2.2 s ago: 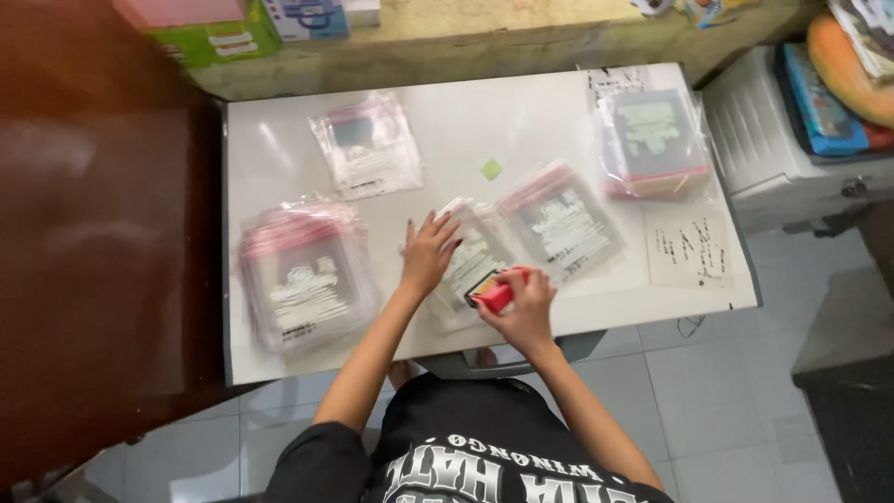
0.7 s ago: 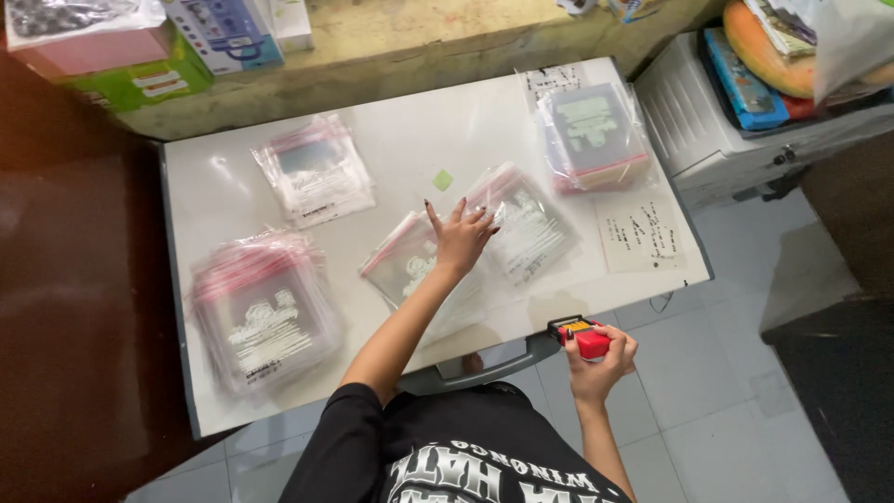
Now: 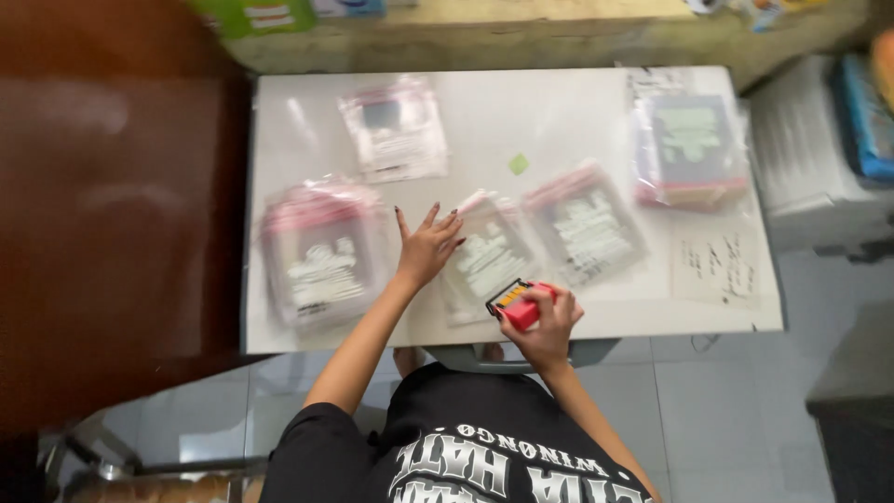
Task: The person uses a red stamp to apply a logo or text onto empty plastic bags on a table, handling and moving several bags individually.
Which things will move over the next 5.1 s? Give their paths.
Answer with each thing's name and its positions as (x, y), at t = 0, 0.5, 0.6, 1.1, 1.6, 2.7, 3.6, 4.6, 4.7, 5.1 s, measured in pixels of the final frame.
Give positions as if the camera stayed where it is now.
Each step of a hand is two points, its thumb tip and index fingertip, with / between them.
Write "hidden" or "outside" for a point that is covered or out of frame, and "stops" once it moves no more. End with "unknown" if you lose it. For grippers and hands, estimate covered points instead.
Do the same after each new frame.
red self-inking stamp: (520, 306) (486, 298) (494, 297) (584, 348) (613, 375) (554, 289) (631, 334) (539, 290) (517, 286) (500, 287)
clear printed plastic bag: (489, 256) (489, 256) (489, 256) (500, 249) (590, 223) (586, 228) (586, 228) hidden hidden hidden
clear printed plastic bag: hidden hidden hidden hidden (478, 248) (478, 248) (499, 252) (587, 230) stops
left hand: (460, 242)/(462, 222) (454, 261)/(451, 247) (452, 260)/(451, 247) (490, 228)/(495, 212) (558, 212)/(563, 184) (452, 256)/(449, 246) (483, 245)/(482, 239) (441, 254)/(444, 231) (444, 256)/(444, 232) (449, 252)/(443, 228)
right hand: (504, 316)/(526, 294) (466, 307)/(482, 288) (475, 310)/(493, 292) (569, 344)/(600, 345) (599, 368)/(631, 372) (540, 293)/(563, 274) (621, 329)/(646, 324) (528, 300)/(544, 274) (504, 300)/(518, 271) (483, 303)/(496, 280)

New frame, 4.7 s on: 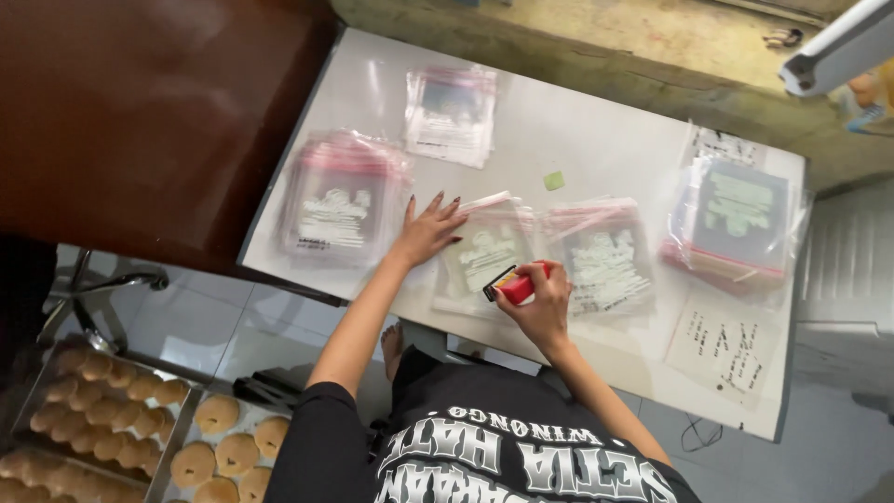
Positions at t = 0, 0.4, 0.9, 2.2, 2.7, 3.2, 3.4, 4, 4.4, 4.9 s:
red self-inking stamp: (515, 285) (500, 282) (505, 280) (638, 330) (510, 281) (566, 279) (637, 310) (656, 355) (636, 349) (522, 286)
clear printed plastic bag: (487, 254) (487, 254) (487, 254) (612, 256) (609, 249) (609, 249) (609, 249) hidden hidden hidden
clear printed plastic bag: hidden hidden hidden (502, 237) (502, 237) (498, 246) (503, 243) (603, 252) (606, 263) (606, 263)
left hand: (458, 241)/(466, 219) (463, 238)/(466, 214) (465, 238)/(469, 219) (573, 256)/(575, 224) (469, 241)/(476, 222) (468, 237)/(473, 227) (475, 236)/(481, 226) (569, 236)/(582, 207) (509, 233)/(502, 193) (457, 247)/(466, 230)
right hand: (499, 295)/(521, 272) (478, 292)/(498, 274) (486, 291)/(503, 272) (632, 329)/(655, 323) (490, 287)/(512, 269) (552, 281)/(577, 268) (627, 309)/(650, 302) (645, 351)/(673, 354) (620, 345)/(653, 339) (504, 296)/(528, 272)

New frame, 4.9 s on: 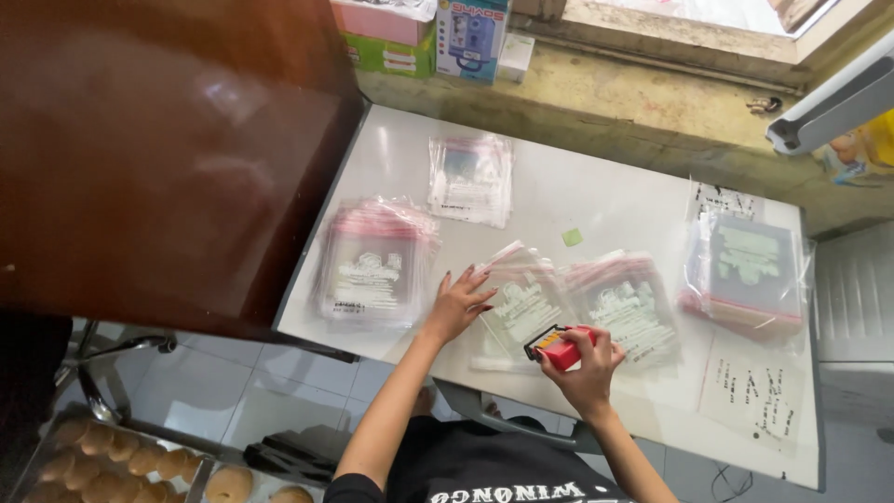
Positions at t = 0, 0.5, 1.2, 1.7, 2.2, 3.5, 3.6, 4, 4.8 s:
red self-inking stamp: (559, 348) (561, 345) (544, 337) (614, 377) (655, 375) (722, 431) (718, 430) (624, 384) (620, 300)
clear printed plastic bag: (525, 307) (525, 307) (515, 301) (524, 307) (524, 318) (642, 316) (638, 312) (626, 307) (626, 307)
left hand: (488, 310)/(496, 292) (494, 317)/(498, 299) (492, 311)/(496, 299) (492, 312)/(499, 291) (479, 287)/(475, 260) (614, 293)/(613, 288) (613, 296)/(609, 284) (497, 302)/(498, 280) (474, 301)/(486, 280)
right hand: (542, 358)/(565, 334) (551, 354)/(569, 333) (527, 346)/(548, 326) (594, 382)/(627, 372) (637, 382)/(668, 367) (702, 430)/(742, 428) (696, 430)/(738, 428) (608, 395)/(638, 378) (632, 295)/(635, 291)

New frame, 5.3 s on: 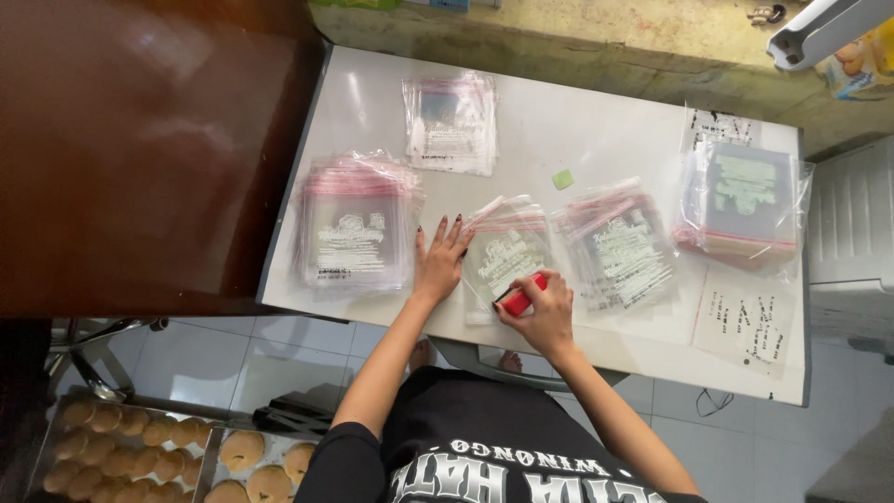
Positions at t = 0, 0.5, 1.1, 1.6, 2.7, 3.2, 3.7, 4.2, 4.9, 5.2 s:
red self-inking stamp: (518, 296) (537, 298) (615, 311) (677, 320) (670, 322) stops
clear printed plastic bag: (508, 258) (508, 258) (510, 258) (511, 261) (614, 253) stops
left hand: (460, 256)/(472, 231) (470, 258)/(467, 241) (473, 241)/(461, 209) (476, 248)/(475, 241) (478, 279)/(474, 267) stops
right hand: (499, 309)/(515, 286) (520, 310)/(538, 286) (607, 314)/(634, 299) (658, 325)/(721, 307) (693, 240)/(678, 216) (759, 288)/(745, 261) (790, 323)/(788, 297) (791, 297)/(815, 266) (781, 301)/(820, 267) (761, 322)/(790, 302)

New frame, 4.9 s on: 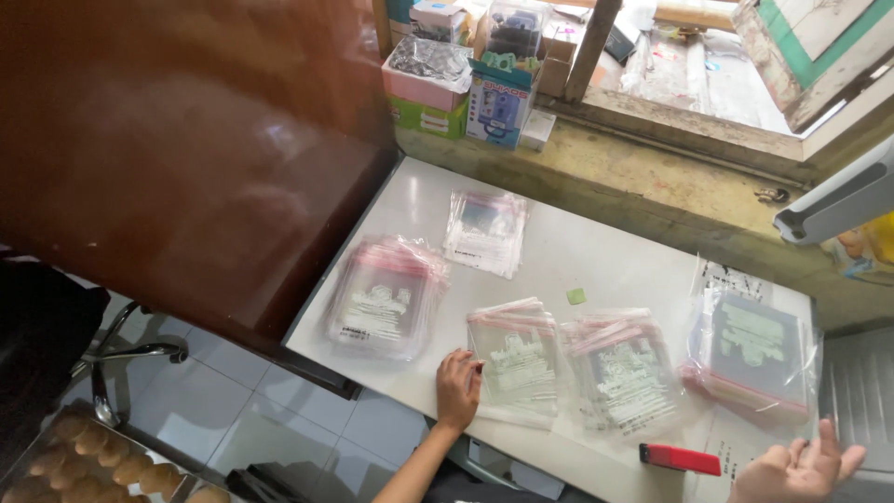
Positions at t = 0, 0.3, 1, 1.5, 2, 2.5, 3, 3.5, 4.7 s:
red self-inking stamp: (680, 460) (680, 460) (680, 460) (680, 460) (680, 460) (680, 460) (680, 460) (680, 460) (519, 380)
left hand: (478, 369)/(479, 363) (480, 371)/(480, 359) (480, 376)/(473, 351) (479, 374)/(472, 351) (480, 371)/(474, 349) (481, 374)/(474, 350) (481, 373)/(474, 348) (486, 372)/(477, 347) (485, 363)/(488, 347)
right hand: (785, 451)/(821, 421) (768, 474)/(796, 455) outside outside outside outside outside outside (493, 376)/(516, 357)

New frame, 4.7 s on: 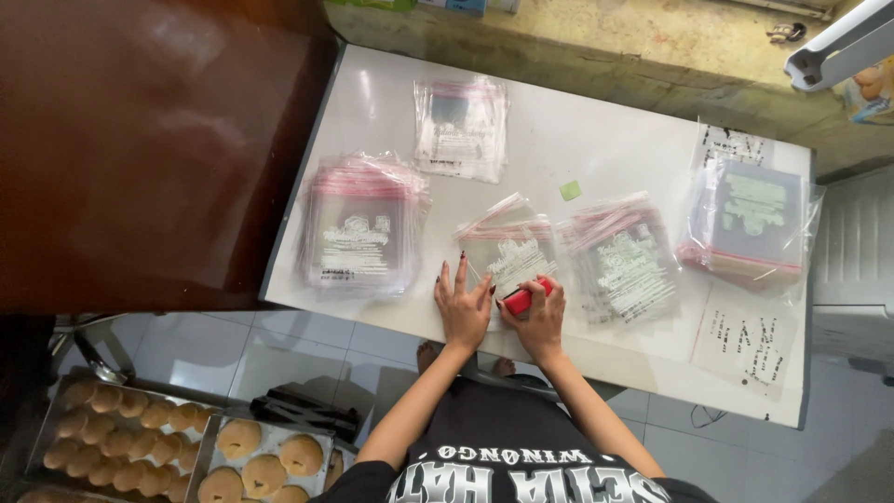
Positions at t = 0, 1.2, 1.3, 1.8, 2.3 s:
red self-inking stamp: (524, 298) (683, 343) (696, 341) (704, 351) (704, 351)
clear printed plastic bag: (511, 261) (533, 270) (541, 271) (554, 275) (632, 266)
left hand: (490, 292)/(491, 274) (506, 291)/(506, 269) (509, 290)/(508, 269) (510, 298)/(509, 277) (491, 299)/(486, 280)
right hand: (502, 305)/(524, 283) (665, 337)/(709, 332) (661, 336)/(721, 326) (592, 269)/(585, 273) (654, 253)/(667, 251)

